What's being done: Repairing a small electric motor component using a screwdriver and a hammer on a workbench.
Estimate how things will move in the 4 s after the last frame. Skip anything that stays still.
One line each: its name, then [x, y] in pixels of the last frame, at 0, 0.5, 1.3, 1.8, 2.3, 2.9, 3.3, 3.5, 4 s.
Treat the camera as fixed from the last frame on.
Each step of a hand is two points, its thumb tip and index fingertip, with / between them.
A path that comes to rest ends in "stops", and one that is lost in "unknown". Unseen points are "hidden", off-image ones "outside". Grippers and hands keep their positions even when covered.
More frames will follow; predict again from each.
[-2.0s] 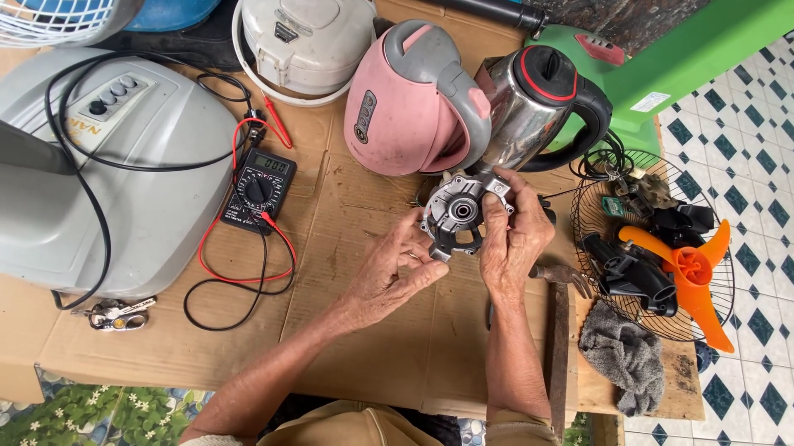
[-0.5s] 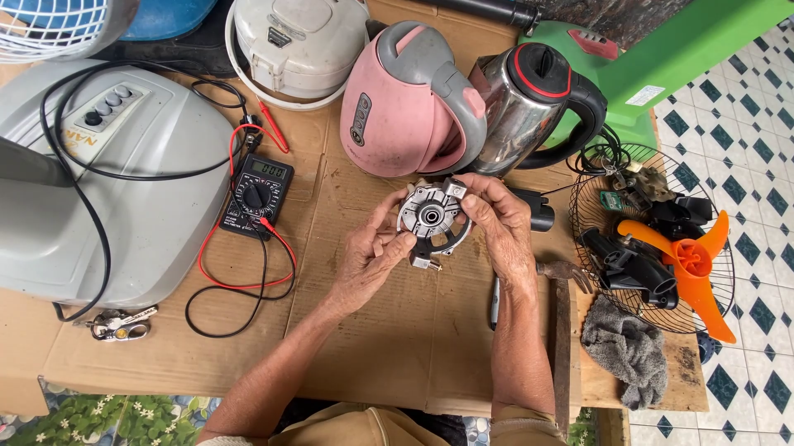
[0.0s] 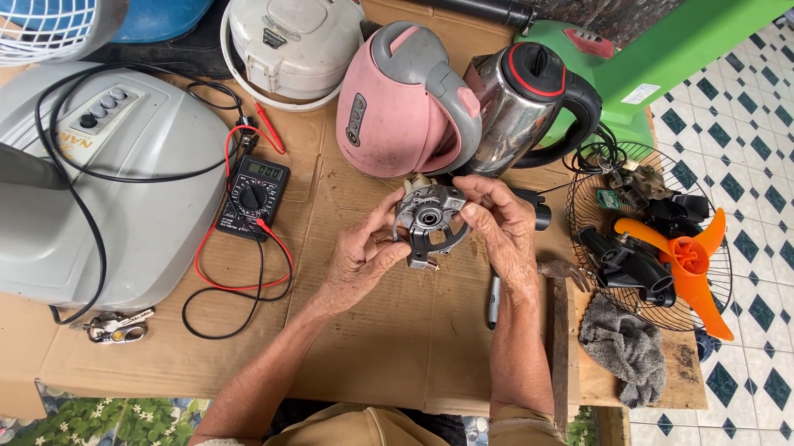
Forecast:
round metal motor end housing: [431, 221] [429, 222] [424, 222] [426, 225] [421, 244] [415, 250] [411, 251] [407, 250] [397, 247]
left hand: [410, 247]/[400, 191] [406, 247]/[398, 196] [403, 248]/[389, 201] [414, 255]/[386, 198] [431, 296]/[408, 197] [428, 287]/[403, 206] [430, 287]/[401, 211] [430, 285]/[389, 207] [423, 273]/[369, 215]
right hand: [461, 204]/[456, 183] [459, 202]/[452, 187] [459, 201]/[452, 188] [456, 200]/[450, 189] [430, 212]/[428, 199] [422, 219]/[420, 207] [413, 218]/[412, 207] [438, 213]/[429, 203] [437, 276]/[438, 263]

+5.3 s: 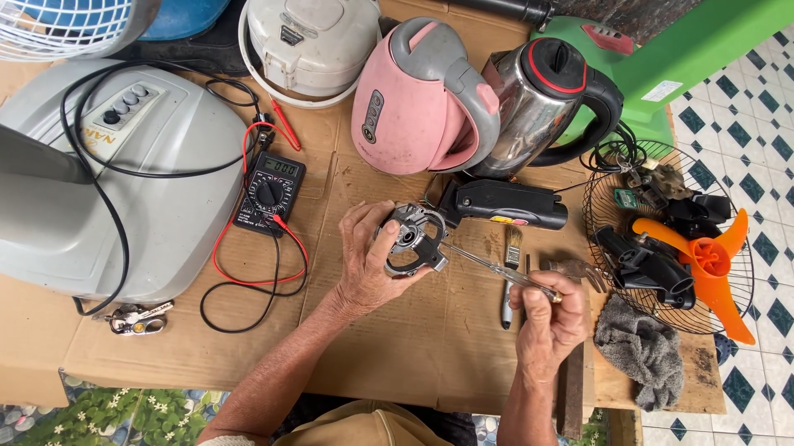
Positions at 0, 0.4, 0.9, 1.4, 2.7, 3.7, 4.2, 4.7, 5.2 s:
round metal motor end housing: [411, 239] [412, 239] [414, 239] [414, 238] [423, 253] stops
slim metal screwdriver tool: [502, 270] [484, 266] [480, 271] [475, 281] [488, 279] [487, 273] stops
left hand: [441, 256]/[394, 227] [447, 263]/[397, 226] [446, 261]/[398, 226] [445, 260]/[396, 218] [452, 287]/[408, 227] [456, 288]/[417, 232] stops
right hand: [534, 290]/[538, 279] [512, 282]/[514, 272] [501, 287]/[514, 282] [481, 293]/[498, 286] [496, 301]/[515, 292] [488, 288]/[508, 279] [490, 286]/[504, 277] [480, 283]/[507, 279] [477, 288]/[490, 280]

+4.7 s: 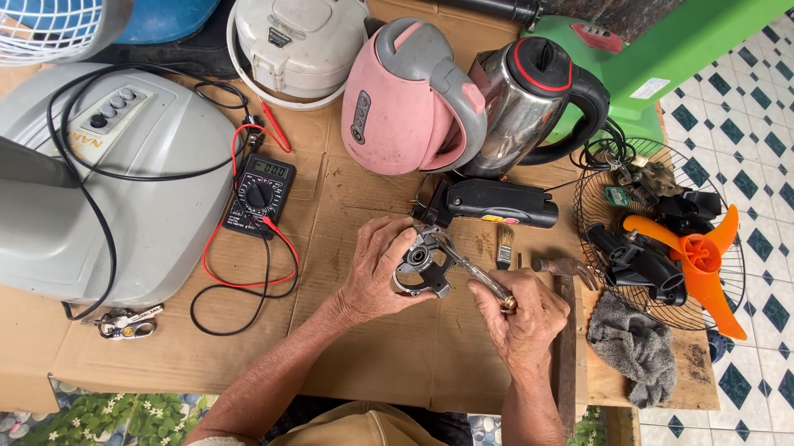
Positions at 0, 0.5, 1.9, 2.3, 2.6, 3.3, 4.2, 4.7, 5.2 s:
round metal motor end housing: [419, 259] [416, 256] [409, 245] [404, 239] [401, 234] [403, 236] [408, 241] [400, 233] [396, 230]
slim metal screwdriver tool: [476, 273] [472, 273] [462, 226] [452, 214] [443, 221] [445, 222] [445, 218] [440, 219] [433, 218]
left hand: [448, 287]/[412, 233] [445, 284]/[408, 229] [434, 276]/[392, 206] [432, 270]/[387, 199] [427, 264]/[388, 197] [426, 265]/[391, 199] [430, 272]/[400, 202] [415, 259]/[395, 199] [404, 255]/[397, 199]
right hand: [470, 282]/[496, 278] [467, 287]/[479, 278] [458, 230]/[463, 220] [462, 208]/[462, 208] [439, 224]/[440, 215] [445, 228]/[446, 224] [437, 217]/[449, 206] [439, 224]/[443, 214] [444, 221]/[453, 217]

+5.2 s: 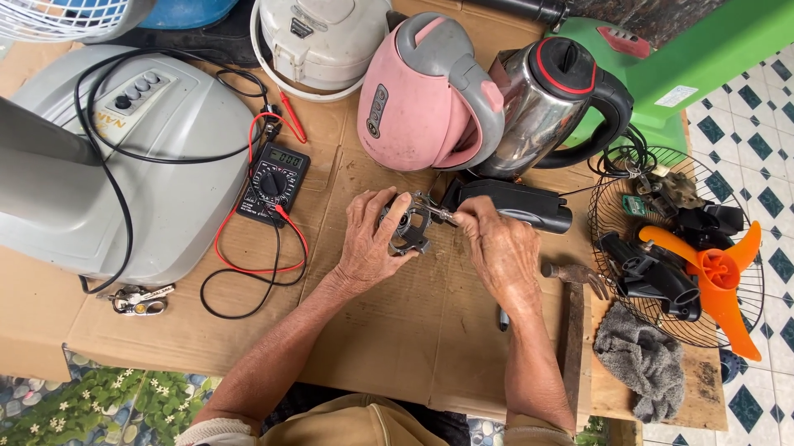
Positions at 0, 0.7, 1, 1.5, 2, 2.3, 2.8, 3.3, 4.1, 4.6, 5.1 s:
right hand: [456, 218]/[465, 215] [456, 214]/[467, 212] [456, 225]/[454, 210] [451, 221]/[450, 207] [463, 213]/[466, 205] [456, 218]/[456, 208] [457, 215]/[454, 204] [458, 215]/[456, 205] [446, 222]/[457, 213] [441, 229]/[448, 219] [446, 225]/[450, 212]

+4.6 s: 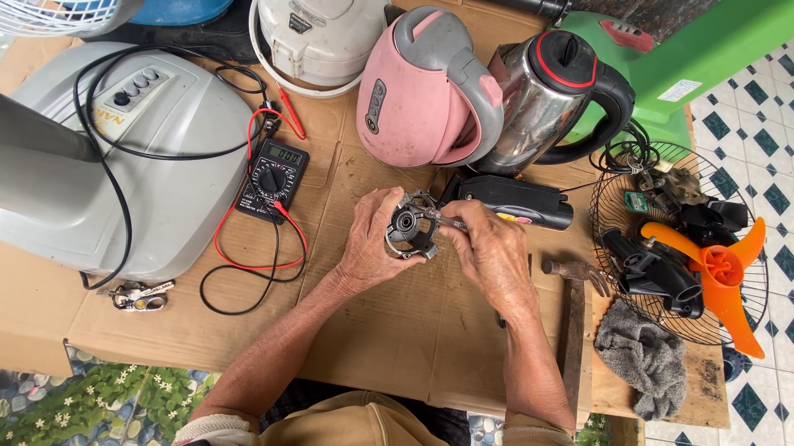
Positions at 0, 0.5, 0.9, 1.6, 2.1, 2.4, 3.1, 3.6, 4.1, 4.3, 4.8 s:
slim metal screwdriver tool: [443, 221] [445, 215] [441, 218] [449, 223] [454, 229] [449, 226] [454, 232] [453, 229] [453, 226] [448, 231] [455, 236]
left hand: [423, 256]/[402, 187] [419, 251]/[405, 186] [416, 251]/[415, 189] [414, 254]/[422, 193] [415, 257]/[427, 198] [415, 257]/[426, 196] [413, 257]/[427, 196] [417, 261]/[426, 193] [424, 271]/[424, 192] [425, 273]/[426, 194] [429, 266]/[404, 182]
right hand: [439, 226]/[446, 215] [444, 222]/[449, 209] [448, 229]/[450, 219] [457, 234]/[463, 223] [456, 240]/[466, 234] [459, 239]/[464, 226] [460, 241]/[471, 230] [458, 241]/[474, 234] [460, 238]/[473, 231] [460, 242]/[469, 234] [462, 247]/[472, 236]

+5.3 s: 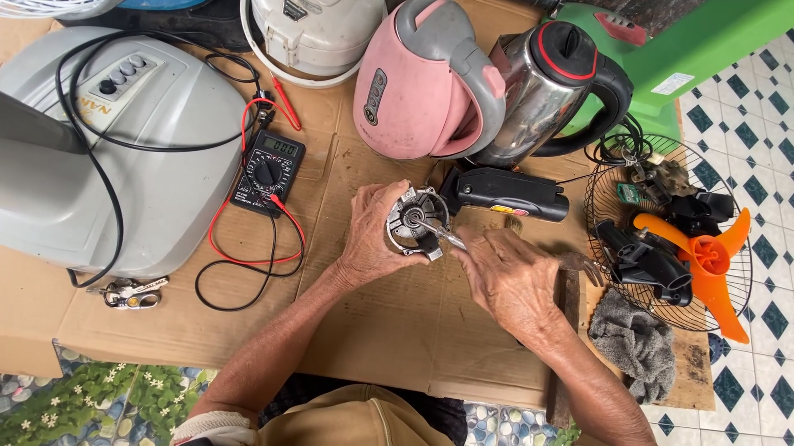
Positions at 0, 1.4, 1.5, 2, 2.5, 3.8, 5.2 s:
slim metal screwdriver tool: [450, 238] [430, 238] [430, 237] [423, 232] [422, 245] [419, 251] [429, 256]
left hand: [431, 262]/[408, 183] [422, 259]/[416, 187] [422, 260]/[416, 187] [420, 257]/[414, 186] [431, 254]/[410, 183] [423, 245]/[405, 185] [419, 243]/[404, 184]
right hand: [456, 246]/[462, 235] [444, 251]/[446, 242] [443, 245]/[448, 242] [432, 242]/[444, 237] [433, 258]/[449, 254] [431, 268]/[441, 260] [430, 271]/[446, 259]

